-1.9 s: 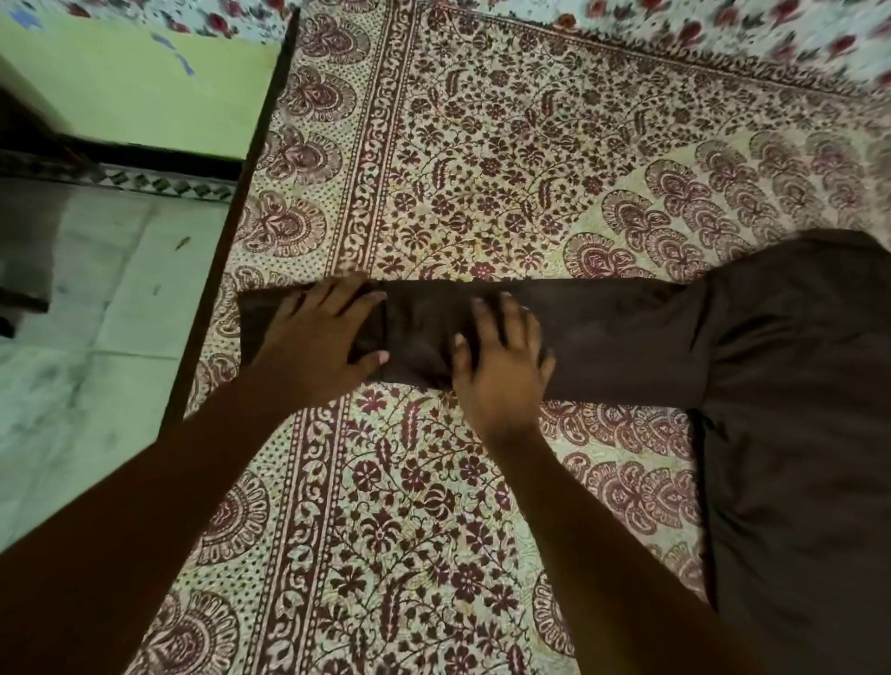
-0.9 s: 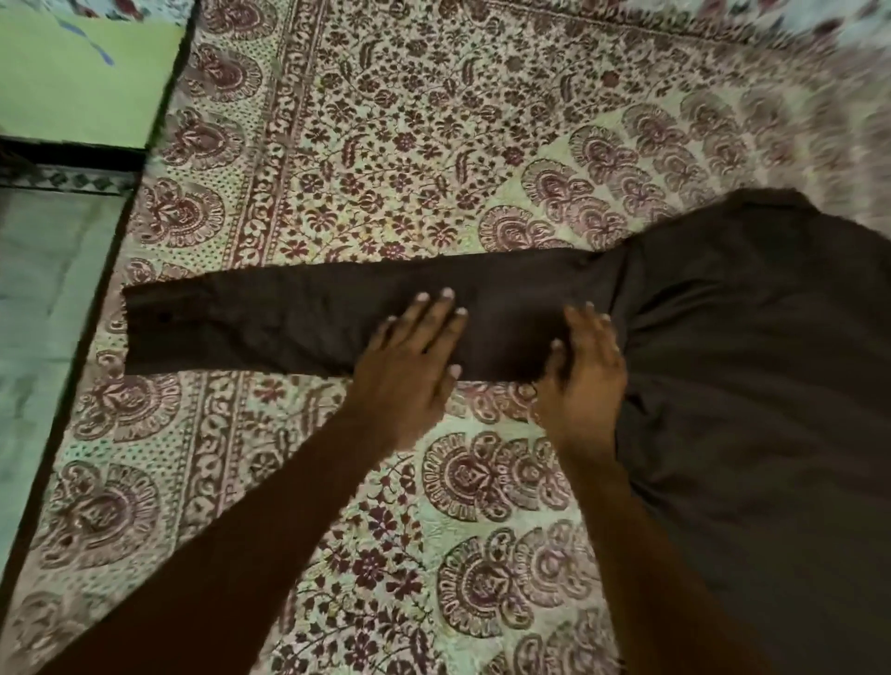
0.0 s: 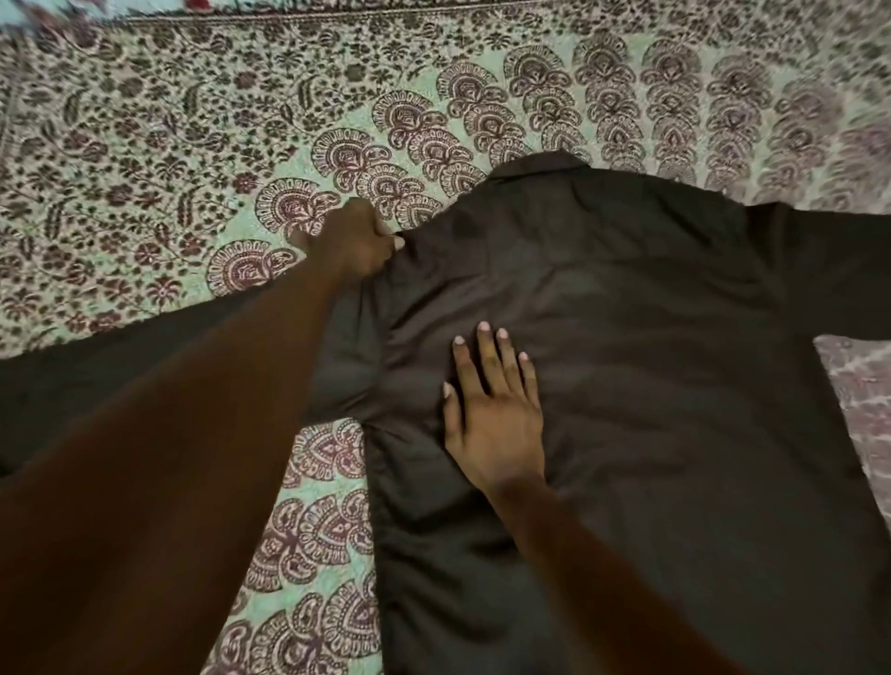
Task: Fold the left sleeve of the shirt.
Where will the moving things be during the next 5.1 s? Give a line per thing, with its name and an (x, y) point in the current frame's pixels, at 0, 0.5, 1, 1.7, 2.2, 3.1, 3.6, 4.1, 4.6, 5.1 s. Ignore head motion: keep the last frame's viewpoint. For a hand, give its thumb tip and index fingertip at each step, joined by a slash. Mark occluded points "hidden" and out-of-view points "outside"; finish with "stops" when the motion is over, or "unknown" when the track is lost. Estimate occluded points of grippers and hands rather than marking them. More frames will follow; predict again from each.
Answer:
dark brown long-sleeved shirt: (620, 452) (599, 431) (557, 460) (451, 469) (229, 522) outside outside outside (229, 537) (576, 539)
left hand: (401, 239)/(389, 241) (402, 326)/(388, 275) (262, 291)/(259, 271) (226, 377)/(205, 322) (3, 426)/outside outside outside outside (29, 441)/(6, 392) (328, 415)/(308, 358)
right hand: (455, 384)/(468, 337) (459, 384)/(469, 338) (400, 337)/(415, 303) (352, 354)/(356, 315) (123, 415)/(195, 338) outside outside (29, 417)/(67, 361) (258, 384)/(318, 341) (512, 456)/(550, 407)

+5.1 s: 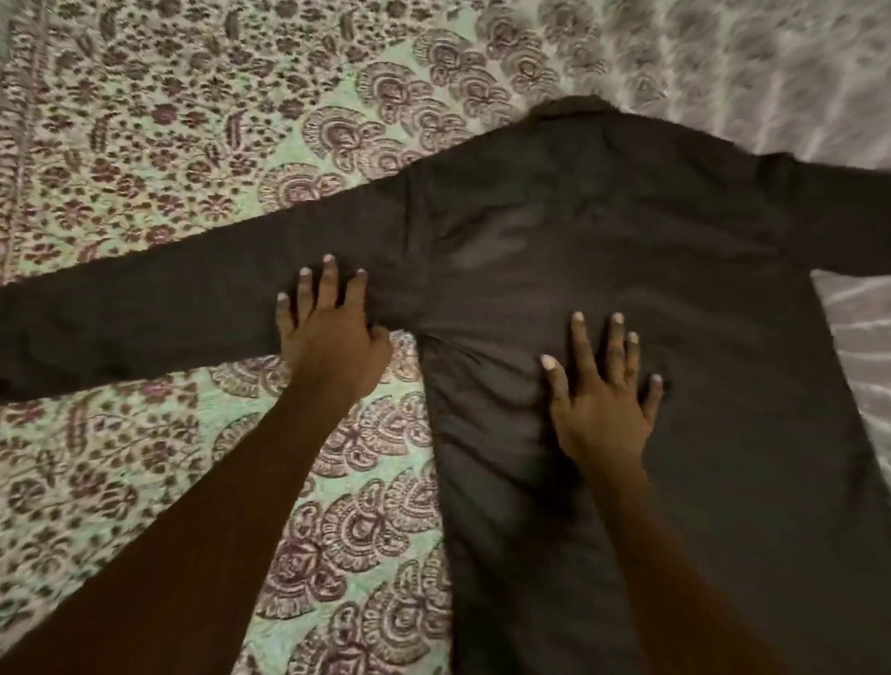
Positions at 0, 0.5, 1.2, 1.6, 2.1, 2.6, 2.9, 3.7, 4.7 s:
dark brown long-sleeved shirt: (633, 390) (635, 382) (645, 383) (648, 415) (661, 464) (656, 465) (644, 459) (669, 487) (677, 477)
left hand: (378, 325)/(357, 273) (504, 520)/(491, 436) (579, 577)/(567, 486) outside/(615, 651) outside/(581, 660) outside/(582, 674) outside/(576, 667) outside (436, 632)/(410, 570)
right hand: (549, 361)/(582, 320) (634, 382)/(668, 337) (705, 432)/(750, 389) (803, 612)/(862, 576) outside (810, 639)/(856, 593) (765, 553)/(814, 499) outside (540, 616)/(545, 555)

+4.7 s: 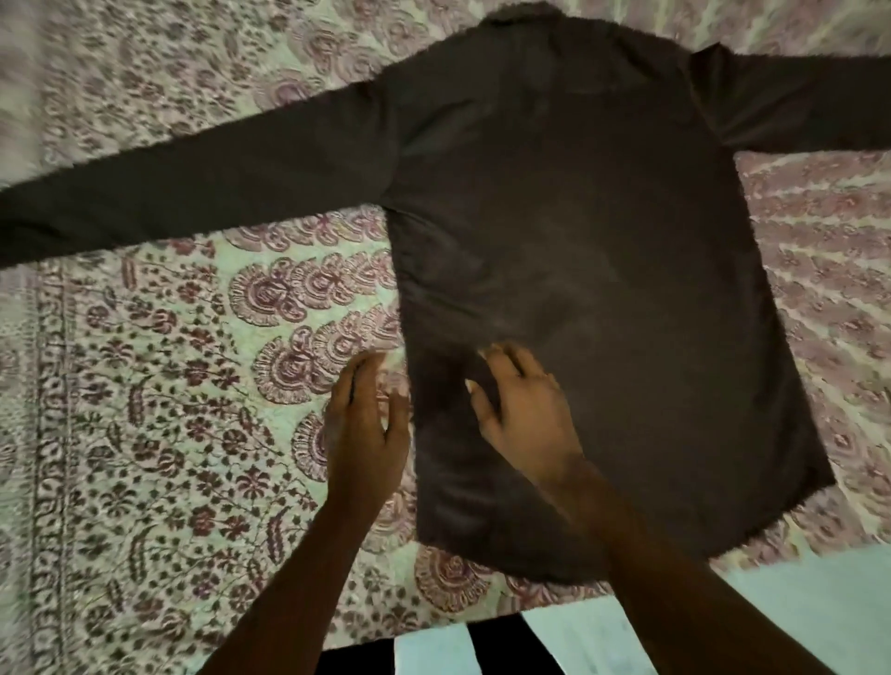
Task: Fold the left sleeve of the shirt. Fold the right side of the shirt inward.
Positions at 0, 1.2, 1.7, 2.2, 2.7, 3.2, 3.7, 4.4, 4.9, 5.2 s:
dark brown long-sleeved shirt: (578, 278) (321, 140) (535, 210) (559, 258) (554, 281) (590, 233) (598, 220) (584, 231) (597, 221) (600, 231)
left hand: (395, 387)/(379, 354) (107, 195)/(53, 161) (245, 206)/(213, 161) (563, 146)/(554, 74) (603, 178)/(596, 116) (614, 145)/(585, 115) (507, 160)/(485, 122) (473, 197)/(439, 159) stops
right hand: (474, 382)/(484, 352) (53, 126)/(96, 156) (423, 90)/(421, 77) (759, 48)/(781, 30) (812, 108)/(836, 100) (669, 135)/(670, 114) (526, 138)/(516, 115) (440, 49)/(457, 39) (504, 153)/(509, 117) (485, 180)/(478, 143)

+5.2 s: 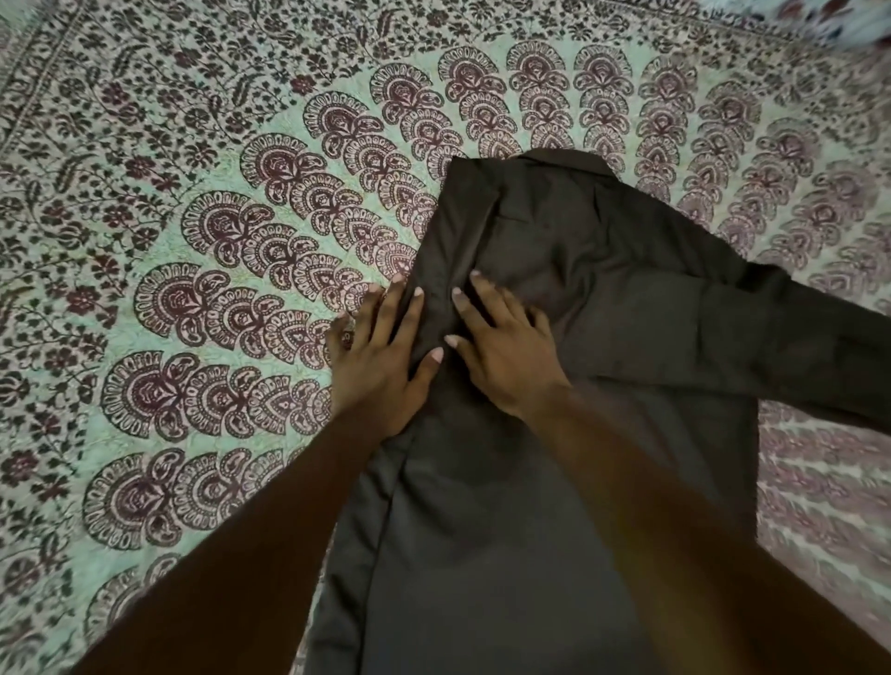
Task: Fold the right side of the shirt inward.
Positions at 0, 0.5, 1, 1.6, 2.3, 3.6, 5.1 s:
dark brown long-sleeved shirt: (571, 438) (572, 472) (561, 523) (555, 519) (566, 513) (557, 448) (569, 535)
left hand: (433, 348)/(410, 294) (370, 590)/(368, 524) outside/(350, 639) outside outside/(369, 640) (410, 541)/(394, 449) outside
right hand: (455, 334)/(464, 286) (401, 449)/(435, 412) outside/(425, 588) outside/(361, 655) (398, 615)/(381, 561) (439, 252)/(453, 205) (401, 656)/(383, 587)

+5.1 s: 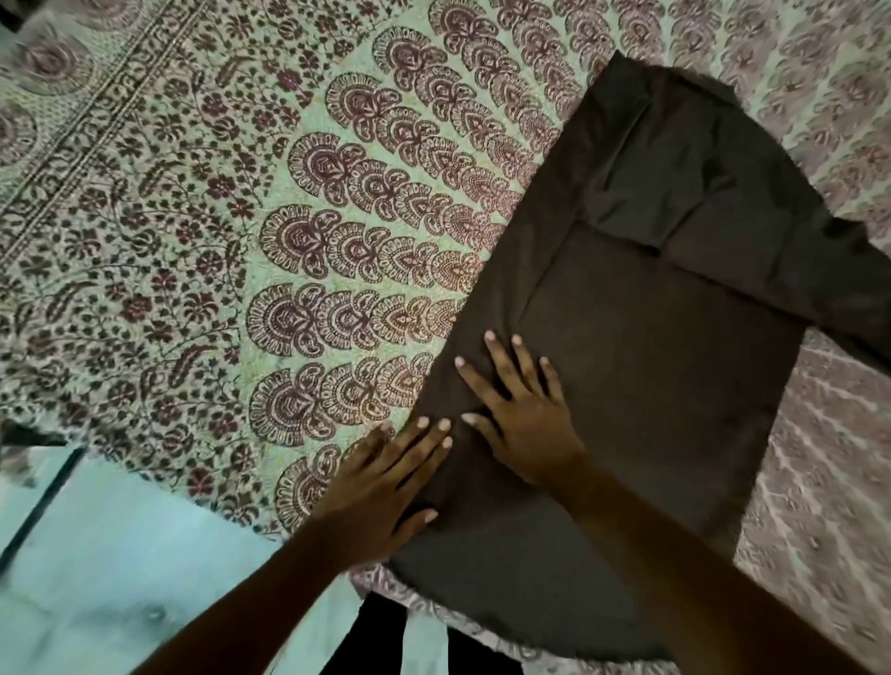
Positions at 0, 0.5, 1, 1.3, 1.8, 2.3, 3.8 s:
dark brown long-sleeved shirt: (633, 348) (632, 346) (671, 330) (667, 302) (680, 298) (707, 342) (642, 355)
left hand: (431, 506)/(440, 437) (453, 515)/(455, 443) (694, 339)/(703, 281) (749, 328)/(748, 257) (751, 331)/(739, 262) (667, 294)/(665, 236) (454, 495)/(490, 372)
right hand: (469, 411)/(468, 359) (512, 436)/(513, 397) (819, 338)/(815, 332) outside outside (715, 388)/(745, 366) (562, 362)/(571, 326)

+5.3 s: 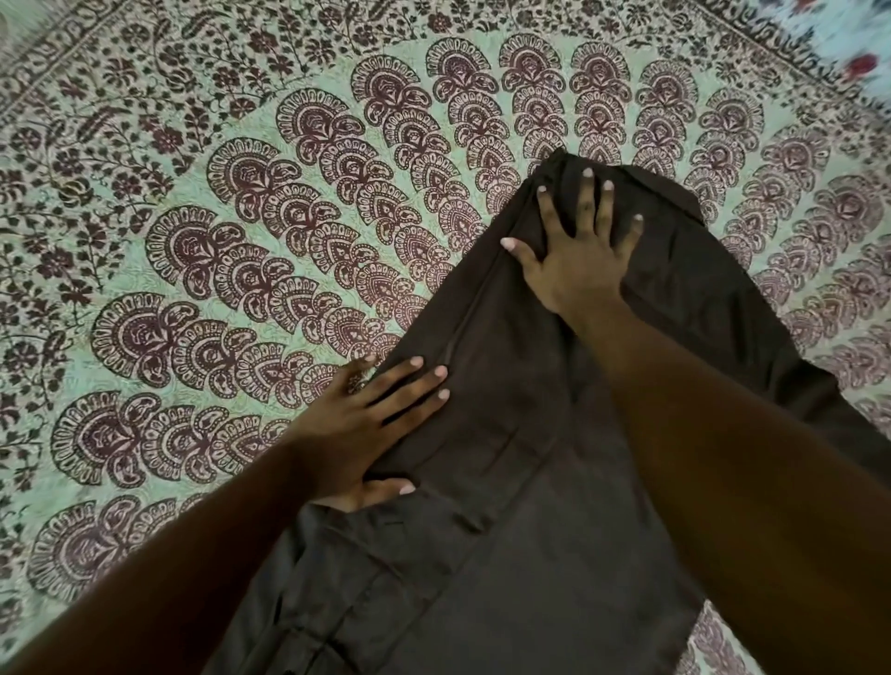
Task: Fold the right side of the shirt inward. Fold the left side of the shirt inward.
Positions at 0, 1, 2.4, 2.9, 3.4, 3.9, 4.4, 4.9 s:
dark brown long-sleeved shirt: (557, 445) (548, 478) (559, 556) (559, 556) (656, 451) (521, 443) (536, 444) (535, 432)
left hand: (414, 480)/(436, 384) (414, 483)/(438, 387) (619, 640)/(628, 557) (840, 637)/(886, 545) (850, 617)/(856, 540) (796, 437)/(824, 409) (519, 225)/(563, 211) (439, 166)/(418, 122)
right hand: (510, 235)/(546, 189) (470, 435)/(489, 371) outside/(737, 648) outside outside (890, 538)/(862, 526) (724, 411)/(727, 405) (630, 336)/(643, 336)

